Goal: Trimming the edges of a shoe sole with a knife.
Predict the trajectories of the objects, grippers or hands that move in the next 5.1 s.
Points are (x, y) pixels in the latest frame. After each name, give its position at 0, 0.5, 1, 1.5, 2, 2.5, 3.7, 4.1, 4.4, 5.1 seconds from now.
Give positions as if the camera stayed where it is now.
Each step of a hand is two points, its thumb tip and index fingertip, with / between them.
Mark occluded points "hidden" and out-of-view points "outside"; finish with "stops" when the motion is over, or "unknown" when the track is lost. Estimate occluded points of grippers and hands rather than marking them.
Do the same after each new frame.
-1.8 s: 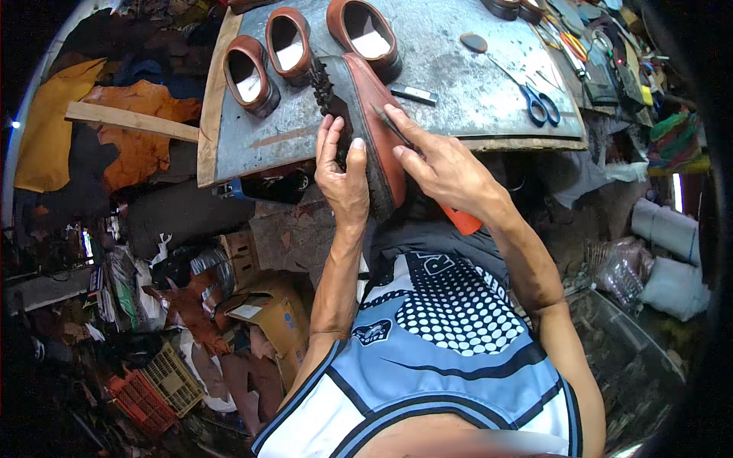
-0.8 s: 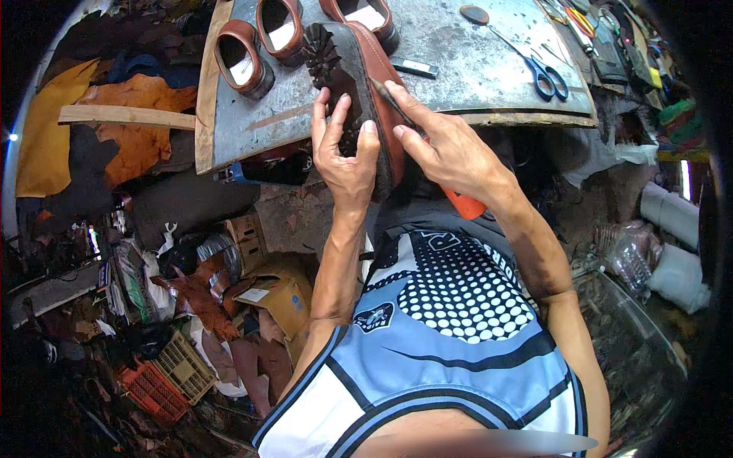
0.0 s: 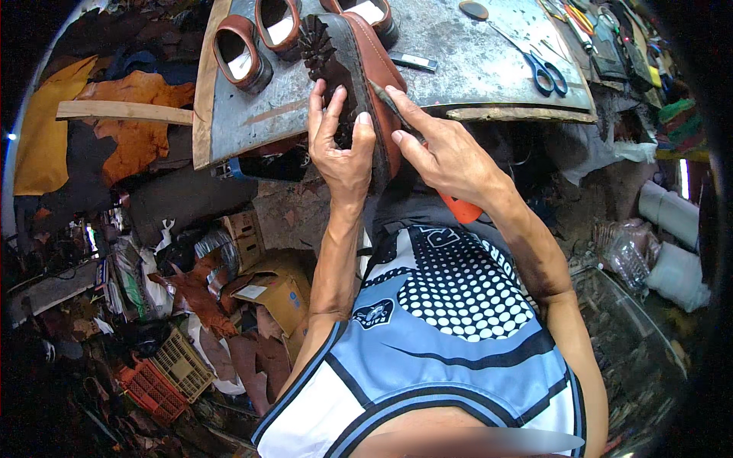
brown leather shoe with black sole: (359, 92) (353, 87) (349, 79) (349, 76) (345, 79) (344, 80) (345, 81) (342, 85) (340, 86) (338, 92)
knife with orange handle: (428, 159) (424, 166) (420, 164) (418, 159) (412, 166) (410, 160) (414, 180) (412, 191) (413, 202) (407, 206)
left hand: (364, 118)/(343, 88) (353, 114)/(334, 85) (355, 109)/(332, 80) (355, 112)/(333, 83) (344, 111)/(327, 86) (349, 114)/(329, 86) (342, 113)/(325, 86) (328, 112)/(317, 88) (315, 111)/(312, 91) (307, 113)/(304, 91)
right hand: (401, 136)/(394, 89) (395, 148)/(391, 99) (392, 144)/(388, 95) (387, 139)/(385, 89) (381, 145)/(381, 96) (378, 135)/(379, 90) (381, 158)/(383, 108) (385, 175)/(378, 119) (388, 191)/(380, 133) (380, 192)/(371, 135)

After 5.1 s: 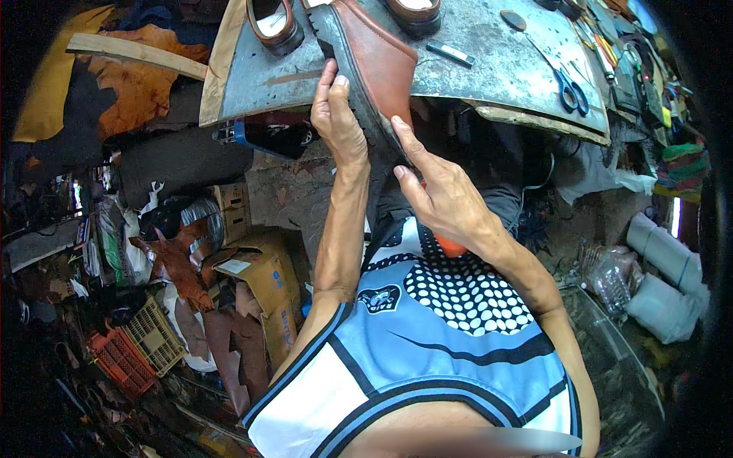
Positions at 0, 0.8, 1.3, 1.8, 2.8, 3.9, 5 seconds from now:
knife with orange handle: (426, 191) (427, 177) (426, 163) (430, 144) (429, 175) (430, 200) (430, 200)
left hand: (337, 81)/(334, 61) (349, 85)/(345, 65) (360, 87)/(352, 65) (370, 94)/(357, 65) (361, 92)/(352, 66) (336, 84)/(337, 66) (330, 69)/(340, 57)
right hand: (400, 173)/(401, 114) (403, 157)/(400, 101) (402, 141)/(403, 89) (404, 119)/(407, 73) (403, 155)/(408, 105) (406, 187)/(405, 128) (408, 187)/(408, 130)

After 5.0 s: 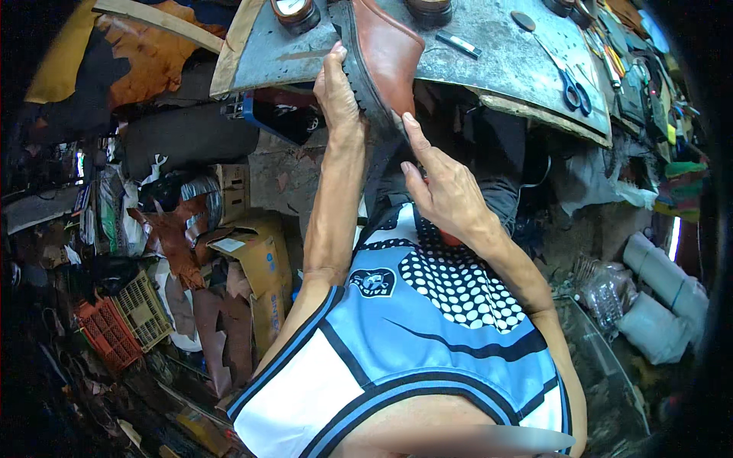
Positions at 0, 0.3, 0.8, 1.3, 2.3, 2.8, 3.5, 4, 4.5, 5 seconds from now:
brown leather shoe with black sole: (380, 60) (380, 55) (397, 39) (356, 11) (354, 8) (354, 8) (354, 8) (361, 12) (367, 13) (368, 14)
knife with orange handle: (427, 184) (432, 185) (443, 177) (447, 169) (414, 149) (421, 153) (417, 158) (423, 95) (426, 81) (425, 106)
left hand: (338, 49)/(350, 41) (335, 43)/(347, 36) (360, 22)/(365, 13) outside (386, 64)/(407, 54) (382, 62)/(414, 66) (329, 68)/(372, 74) (365, 69)/(318, 22) (383, 81)/(348, 26) (385, 88)/(348, 22)
right hand: (406, 171)/(410, 112) (414, 166)/(417, 107) (429, 169)/(438, 112) (432, 163)/(442, 107) (394, 133)/(397, 86) (405, 140)/(403, 98) (402, 143)/(391, 98) (395, 65)/(396, 28) (391, 43)/(392, 17) (391, 75)/(392, 46)

